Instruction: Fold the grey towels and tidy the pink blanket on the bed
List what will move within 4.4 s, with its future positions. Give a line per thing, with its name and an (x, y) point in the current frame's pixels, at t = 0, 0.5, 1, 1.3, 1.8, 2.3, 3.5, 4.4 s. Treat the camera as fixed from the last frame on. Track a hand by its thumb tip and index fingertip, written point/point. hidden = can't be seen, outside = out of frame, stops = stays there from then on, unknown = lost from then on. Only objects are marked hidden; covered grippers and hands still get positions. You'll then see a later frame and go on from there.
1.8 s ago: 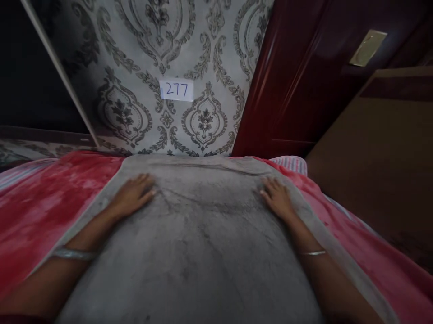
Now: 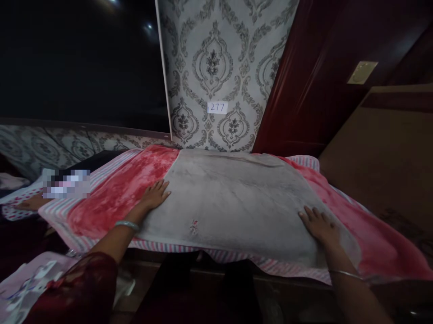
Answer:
left hand: (169, 192)/(168, 182) (165, 194)/(164, 185) (165, 193)/(164, 186) (176, 177)/(179, 176) (193, 173)/(195, 173) (191, 176)/(192, 178) (189, 164)/(191, 166) (197, 170)/(192, 172)
right hand: (300, 212)/(304, 207) (320, 221)/(324, 217) (308, 214)/(309, 211) (263, 191)/(261, 187) (233, 179)/(231, 177) (232, 183)/(230, 180) (227, 182)/(226, 176) (241, 180)/(239, 181)

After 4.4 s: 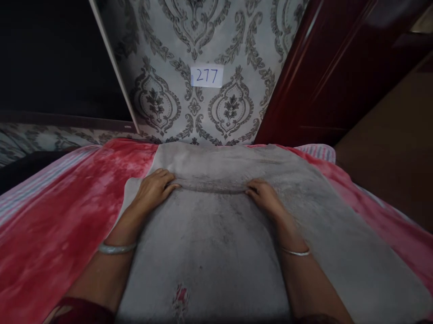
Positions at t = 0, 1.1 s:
grey towel: (237, 211) (220, 199)
left hand: (180, 184)/(173, 185) (171, 177)/(170, 177)
right hand: (247, 190)/(244, 190) (288, 190)/(276, 183)

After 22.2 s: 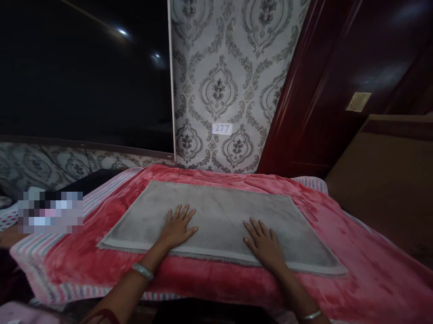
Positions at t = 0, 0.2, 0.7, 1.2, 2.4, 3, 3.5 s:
right hand: (245, 239)/(244, 223) (245, 238)/(244, 223) (244, 238)/(243, 223) (244, 237)/(243, 222) (258, 199)/(259, 193) stops

